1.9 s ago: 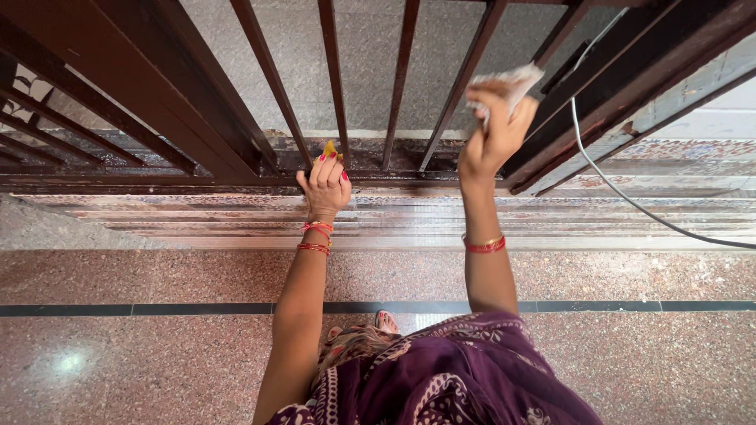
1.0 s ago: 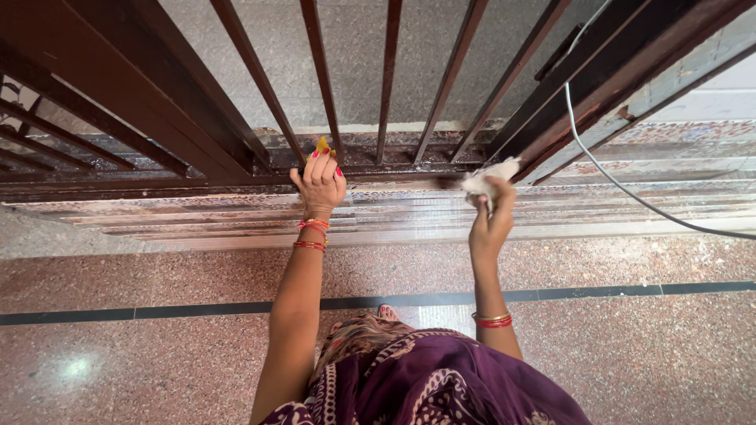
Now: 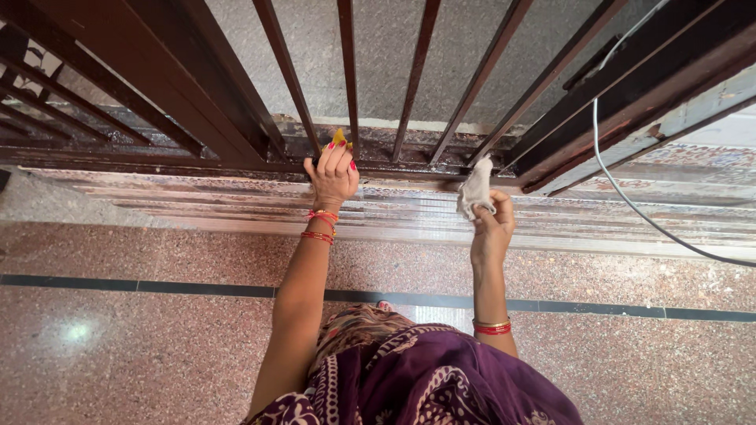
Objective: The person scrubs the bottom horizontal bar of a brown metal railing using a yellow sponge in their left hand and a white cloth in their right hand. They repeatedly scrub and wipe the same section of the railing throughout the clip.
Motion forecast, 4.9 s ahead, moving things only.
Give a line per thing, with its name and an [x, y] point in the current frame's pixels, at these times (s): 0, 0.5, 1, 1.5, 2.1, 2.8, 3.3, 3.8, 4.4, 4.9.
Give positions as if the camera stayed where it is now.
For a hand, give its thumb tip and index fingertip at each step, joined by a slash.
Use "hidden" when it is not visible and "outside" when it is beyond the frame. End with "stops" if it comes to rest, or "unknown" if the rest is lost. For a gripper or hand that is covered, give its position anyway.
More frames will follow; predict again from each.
yellow sponge: [339, 138] [334, 141] [334, 141] [334, 141] [333, 156] [278, 120] [284, 128] stops
white cloth: [476, 188] [500, 187] [369, 171] [440, 154] [424, 160] [358, 150] [426, 153] [318, 143] [450, 153] [312, 141]
left hand: [351, 163]/[349, 152] [344, 166]/[344, 154] [346, 167]/[344, 155] [344, 167]/[345, 154] [310, 162]/[320, 156] [285, 128]/[289, 102] [287, 133]/[294, 110] [291, 134]/[296, 118] stops
right hand: [478, 203]/[488, 193] [490, 197]/[501, 195] [374, 180]/[372, 166] [428, 175]/[429, 163] [414, 176]/[412, 168] [357, 180]/[353, 164] [419, 177]/[413, 167] [315, 182]/[307, 163] [438, 170]/[436, 165] [308, 185]/[301, 169]

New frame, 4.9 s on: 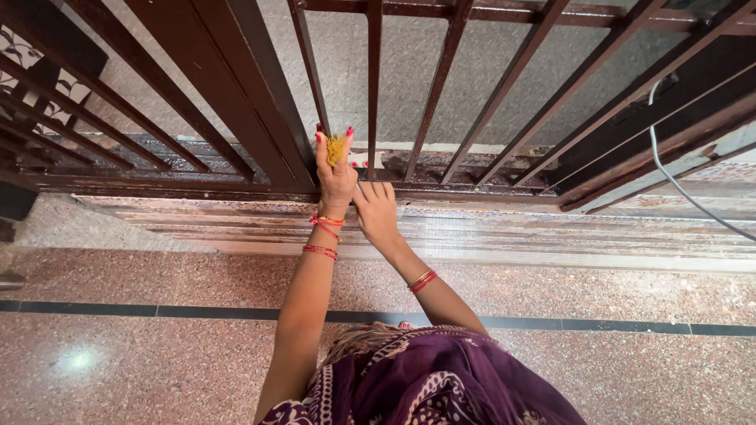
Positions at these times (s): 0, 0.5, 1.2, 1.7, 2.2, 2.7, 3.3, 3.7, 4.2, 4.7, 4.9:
yellow sponge: [335, 149] [335, 150] [337, 149] [340, 149] [338, 149] [344, 150] [349, 153] [362, 152] [360, 156] [342, 154] [337, 154]
white cloth: [363, 161] [501, 176] [362, 163] [490, 171] [372, 162] [399, 168] [458, 170] [377, 162] [377, 165] [417, 169] [467, 171]
left hand: [339, 154]/[349, 137] [338, 153]/[350, 137] [339, 155]/[347, 137] [341, 152]/[351, 136] [342, 152]/[347, 138] [342, 153]/[349, 137] [350, 152]/[358, 139] [365, 158]/[356, 142] [359, 158]/[357, 146] [343, 155]/[354, 141] [340, 155]/[349, 141]
right hand: [357, 204]/[351, 188] [483, 195]/[484, 191] [341, 203]/[347, 189] [474, 189]/[479, 182] [353, 194]/[360, 180] [372, 198]/[393, 171] [424, 192]/[446, 182] [350, 201]/[354, 194] [353, 203]/[356, 197] [405, 195]/[411, 180] [451, 194]/[457, 178]

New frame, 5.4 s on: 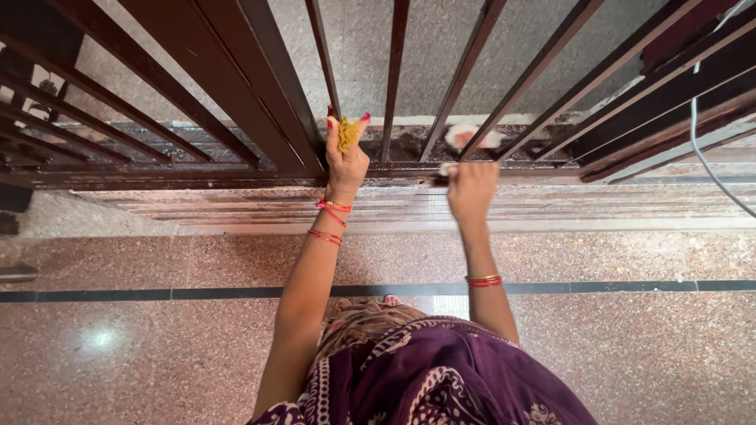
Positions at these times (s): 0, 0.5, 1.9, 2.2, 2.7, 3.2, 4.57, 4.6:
white cloth: [467, 139] [384, 138] [487, 144] [501, 165] [531, 98] outside [455, 36] [451, 54]
right hand: [451, 163]/[457, 164] [383, 181]/[375, 166] [482, 176]/[473, 164] [488, 178]/[488, 161] [528, 139]/[527, 149] [382, 29]/outside [441, 70]/[439, 41] [437, 87]/[435, 60]

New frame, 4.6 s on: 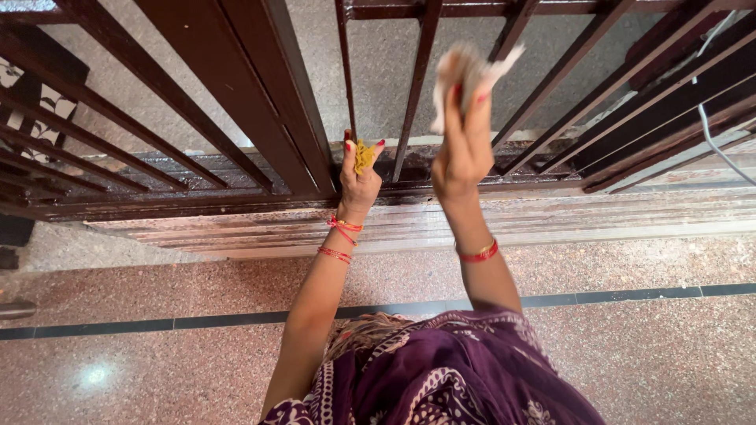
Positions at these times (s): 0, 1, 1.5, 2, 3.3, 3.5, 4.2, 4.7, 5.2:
yellow sponge: [364, 156] [356, 151] [354, 150] [351, 148] stops
white cloth: [469, 78] [564, 22] [494, 133] [585, 125] [625, 109] outside [588, 123] [551, 164] [547, 157]
right hand: [455, 109]/[454, 84] [575, 30]/outside [488, 155]/[482, 130] [550, 161]/[554, 136] [599, 152]/[606, 128] [738, 42]/outside [577, 148]/[577, 123] [540, 187]/[538, 167] [542, 183]/[541, 162]

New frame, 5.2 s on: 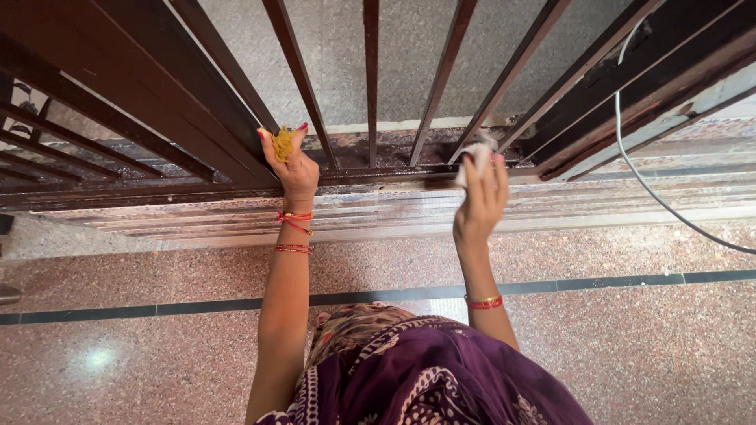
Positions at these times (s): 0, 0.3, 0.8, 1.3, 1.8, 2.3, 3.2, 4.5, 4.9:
white cloth: [475, 156] [466, 174] [400, 179] [319, 153] [458, 147] [328, 151] [470, 141] [468, 145] [385, 150]
left hand: [294, 141]/[299, 130] [294, 141]/[299, 131] [294, 144]/[300, 134] [296, 148]/[295, 138] [298, 147]/[299, 137] [296, 149]/[301, 137] [294, 141]/[297, 129] [289, 142]/[279, 132] [287, 143]/[280, 132]
right hand: [472, 182]/[468, 162] [476, 190]/[481, 179] [404, 186]/[407, 187] [311, 193]/[305, 176] [437, 168]/[448, 153] [317, 194]/[320, 175] [451, 165]/[455, 166] [445, 172]/[450, 166] [371, 183]/[371, 161]

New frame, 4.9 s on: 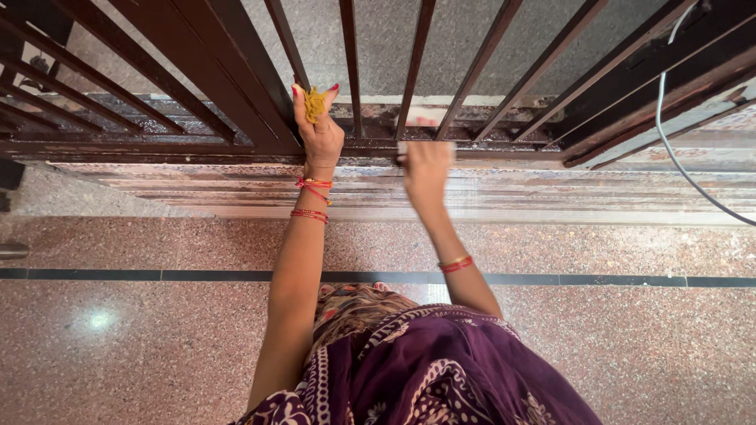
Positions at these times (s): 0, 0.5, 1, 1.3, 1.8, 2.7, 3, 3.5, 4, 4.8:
white cloth: [423, 120] [377, 120] [496, 122] [429, 120] [370, 153] [398, 122] [348, 125] [489, 133] [409, 122] [427, 130]
right hand: [405, 155]/[408, 131] [379, 163]/[371, 142] [490, 154]/[478, 140] [427, 153]/[416, 142] [380, 168]/[368, 142] [387, 155]/[389, 130] [350, 167]/[339, 146] [481, 162]/[475, 151] [405, 156]/[398, 143] [430, 162]/[419, 148]

